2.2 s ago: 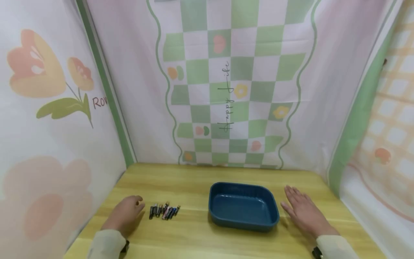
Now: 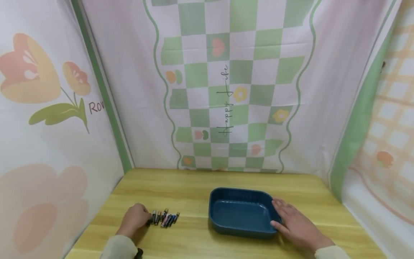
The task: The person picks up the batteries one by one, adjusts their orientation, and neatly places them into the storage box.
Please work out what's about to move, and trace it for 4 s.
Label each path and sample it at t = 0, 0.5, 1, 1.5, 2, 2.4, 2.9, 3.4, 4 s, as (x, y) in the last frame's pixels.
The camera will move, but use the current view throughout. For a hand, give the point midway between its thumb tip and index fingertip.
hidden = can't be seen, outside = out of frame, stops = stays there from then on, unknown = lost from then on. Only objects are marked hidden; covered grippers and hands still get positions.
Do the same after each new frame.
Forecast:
black battery: (149, 221) (147, 216) (146, 215) (152, 210) (162, 201) (174, 196) (189, 194) (199, 190) (218, 192)
left hand: (158, 218) (155, 214) (155, 210) (160, 205) (171, 196) (184, 192) (199, 189) (209, 187) (228, 188)

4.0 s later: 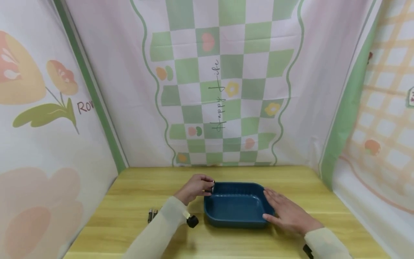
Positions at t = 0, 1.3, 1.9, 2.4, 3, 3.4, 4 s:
black battery: (213, 187) (241, 194) (251, 200) (257, 207) stops
left hand: (223, 183) (252, 191) (262, 196) (267, 202) (266, 201) (267, 201) (262, 202)

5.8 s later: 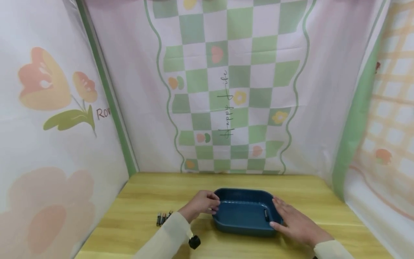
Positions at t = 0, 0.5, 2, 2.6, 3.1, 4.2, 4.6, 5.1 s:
black battery with silver tip: (159, 219) (159, 219) (159, 219) (159, 219) (159, 219) (157, 214) (158, 209) (160, 203)
left hand: (228, 202) (212, 206) (176, 212) (167, 215) (167, 215) (165, 211) (165, 205) (167, 201)

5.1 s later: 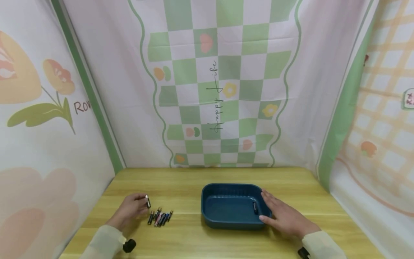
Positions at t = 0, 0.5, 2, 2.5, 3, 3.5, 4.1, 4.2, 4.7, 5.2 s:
black battery with silver tip: (148, 201) (157, 200) (183, 188) (196, 187) (206, 190) (219, 191) (227, 195) (228, 194) (232, 194) (239, 197)
left hand: (155, 198) (164, 196) (192, 183) (205, 183) (216, 186) (228, 188) (237, 191) (237, 191) (242, 190) (250, 194)

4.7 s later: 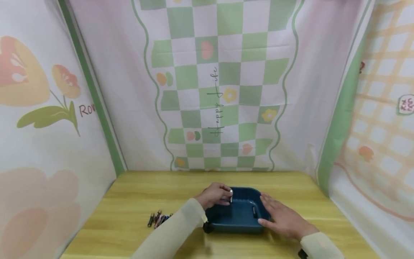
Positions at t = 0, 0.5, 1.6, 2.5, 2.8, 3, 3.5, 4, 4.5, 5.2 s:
black battery with silver tip: (231, 196) (238, 199) (248, 208) (251, 212) stops
left hand: (241, 193) (249, 197) (257, 206) (259, 209) (259, 209) (259, 208) (258, 208) (248, 207) (241, 201) (224, 196)

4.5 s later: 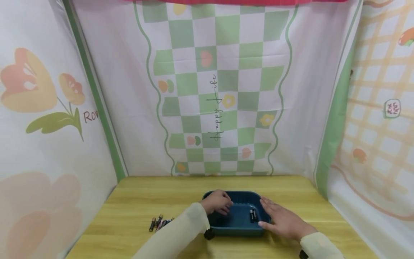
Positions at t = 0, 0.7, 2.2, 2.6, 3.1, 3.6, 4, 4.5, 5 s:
left hand: (241, 203) (225, 199) (190, 206) (181, 207) (170, 210) (162, 215) (161, 219) stops

